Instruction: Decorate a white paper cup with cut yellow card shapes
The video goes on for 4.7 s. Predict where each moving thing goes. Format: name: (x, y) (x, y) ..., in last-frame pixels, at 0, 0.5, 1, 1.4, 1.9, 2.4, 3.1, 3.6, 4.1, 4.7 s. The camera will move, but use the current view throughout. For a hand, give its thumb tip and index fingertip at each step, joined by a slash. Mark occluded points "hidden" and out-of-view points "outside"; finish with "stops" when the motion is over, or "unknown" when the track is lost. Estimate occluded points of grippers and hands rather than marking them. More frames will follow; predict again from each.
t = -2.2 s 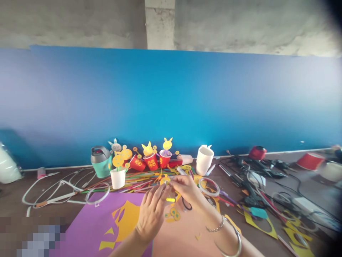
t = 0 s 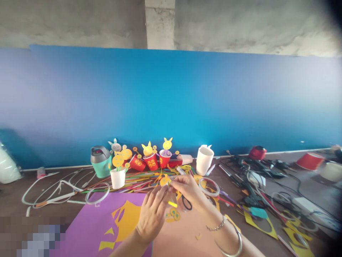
white paper cup with straw arms: (167, 198) (166, 198) (158, 189) (164, 192) (156, 187) (155, 189) (165, 197) stops
yellow smiley face on green straw: (165, 181) (165, 182) (162, 178) (168, 180) (157, 175) (154, 175) (171, 171) (168, 176) stops
left hand: (158, 202)/(172, 189) (159, 201)/(171, 188) (164, 192)/(154, 176) (171, 199)/(162, 178) (165, 191)/(157, 180) (156, 188)/(153, 180) (167, 194)/(166, 184) stops
right hand: (170, 182)/(172, 191) (171, 184)/(173, 190) (183, 175)/(184, 180) (171, 185)/(169, 182) (181, 169)/(176, 168) (170, 186)/(168, 177) (175, 170)/(175, 171) (173, 174)/(173, 175) (174, 175)/(173, 175) (172, 176)/(171, 172)

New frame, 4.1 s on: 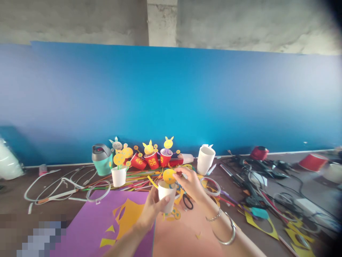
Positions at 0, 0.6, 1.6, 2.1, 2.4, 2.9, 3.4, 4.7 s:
white paper cup with straw arms: (167, 196) (166, 196) (170, 200) (169, 199) (172, 205) (173, 209) (167, 200) (165, 194)
yellow smiley face on green straw: (169, 176) (169, 176) (172, 178) (172, 177) (174, 182) (174, 184) (167, 177) (160, 175)
left hand: (169, 195)/(167, 180) (168, 195)/(167, 181) (172, 201)/(170, 182) (173, 200)/(171, 182) (176, 209)/(178, 193) (178, 216)/(184, 200) (172, 201)/(175, 191) (162, 189)/(164, 180)
right hand: (174, 174)/(173, 174) (173, 175)/(172, 171) (169, 183)/(170, 170) (170, 180)/(170, 181) (172, 185)/(173, 183) (172, 189)/(174, 184) (173, 180)/(175, 182) (166, 190)/(164, 183)

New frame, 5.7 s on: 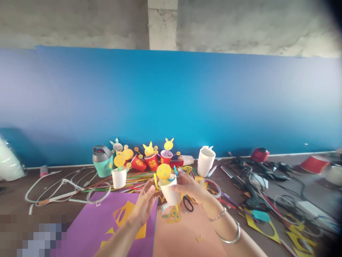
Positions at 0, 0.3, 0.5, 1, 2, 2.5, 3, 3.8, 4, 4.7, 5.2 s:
white paper cup with straw arms: (170, 191) (167, 195) (165, 196) (168, 209) (171, 214) (159, 200) (156, 203) (149, 202) stops
yellow smiley face on green straw: (164, 172) (162, 176) (162, 175) (169, 183) (173, 187) (158, 179) (157, 183) (151, 184) stops
thin white tape roll: (211, 188) (211, 188) (211, 188) (211, 188) (211, 188) (210, 189) (209, 190) (200, 181) (173, 176) (168, 177) (170, 181)
left hand: (156, 186)/(160, 182) (161, 189)/(163, 176) (160, 187)/(161, 176) (165, 196)/(168, 182) (168, 201)/(171, 185) (155, 182)/(162, 184) (155, 182)/(154, 184) (154, 187)/(156, 180) (165, 196)/(169, 180) (163, 194)/(164, 179) (162, 194)/(170, 184)
right hand: (171, 189)/(169, 179) (168, 193)/(170, 182) (170, 179)/(173, 181) (170, 180)/(172, 184) (169, 193)/(169, 187) (194, 178)/(191, 181) (202, 179)/(201, 183) (201, 185)/(199, 186) (175, 181)/(173, 181) (173, 191)/(169, 189) (176, 196)/(166, 188)

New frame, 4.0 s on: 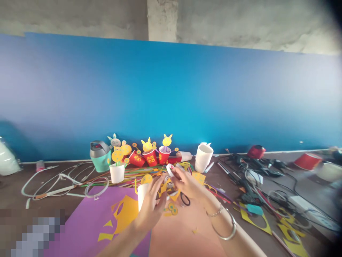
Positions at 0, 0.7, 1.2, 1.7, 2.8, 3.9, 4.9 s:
thin white tape roll: (170, 171) (166, 173) (168, 176) (166, 181) (192, 183) (195, 181) (195, 181)
left hand: (162, 191)/(167, 175) (160, 189)/(161, 174) (160, 189)/(168, 179) (160, 183)/(162, 187) (157, 178)/(156, 181) (161, 185)/(158, 182) (159, 188)/(162, 186)
right hand: (172, 177)/(170, 177) (170, 186)/(167, 184) (174, 191)/(163, 184) (169, 186)/(168, 194) (191, 179)/(188, 180) (169, 187)/(166, 188) (172, 206)/(163, 194)

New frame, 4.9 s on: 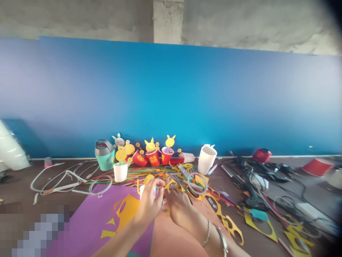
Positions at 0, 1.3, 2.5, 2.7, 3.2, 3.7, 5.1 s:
white paper cup with straw arms: (144, 193) (144, 193) (144, 193) (144, 193) (144, 193) (144, 193) (153, 196)
right hand: (174, 207)/(165, 194) (169, 186)/(166, 188) unknown

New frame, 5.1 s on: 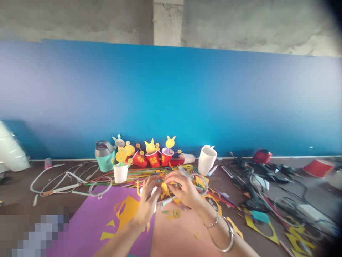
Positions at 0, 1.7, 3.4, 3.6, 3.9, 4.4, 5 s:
white paper cup with straw arms: (153, 197) (161, 196) (161, 196) (161, 196) (160, 196) (161, 195) (166, 195)
small yellow card circle: (165, 186) (172, 178) (170, 179) (170, 180) (170, 180) (172, 175) (175, 173)
left hand: (160, 186)/(163, 191) (162, 193)/(154, 176) (163, 193)/(155, 178) (164, 194)/(155, 179) (164, 193)/(154, 179) (166, 193)/(149, 176) (158, 179)/(160, 180)
right hand: (168, 185)/(164, 185) (172, 180)/(171, 180) (167, 180)/(170, 180) (167, 179)/(170, 186) (166, 179)/(171, 186) (162, 189)/(167, 186) (167, 187)/(171, 184)

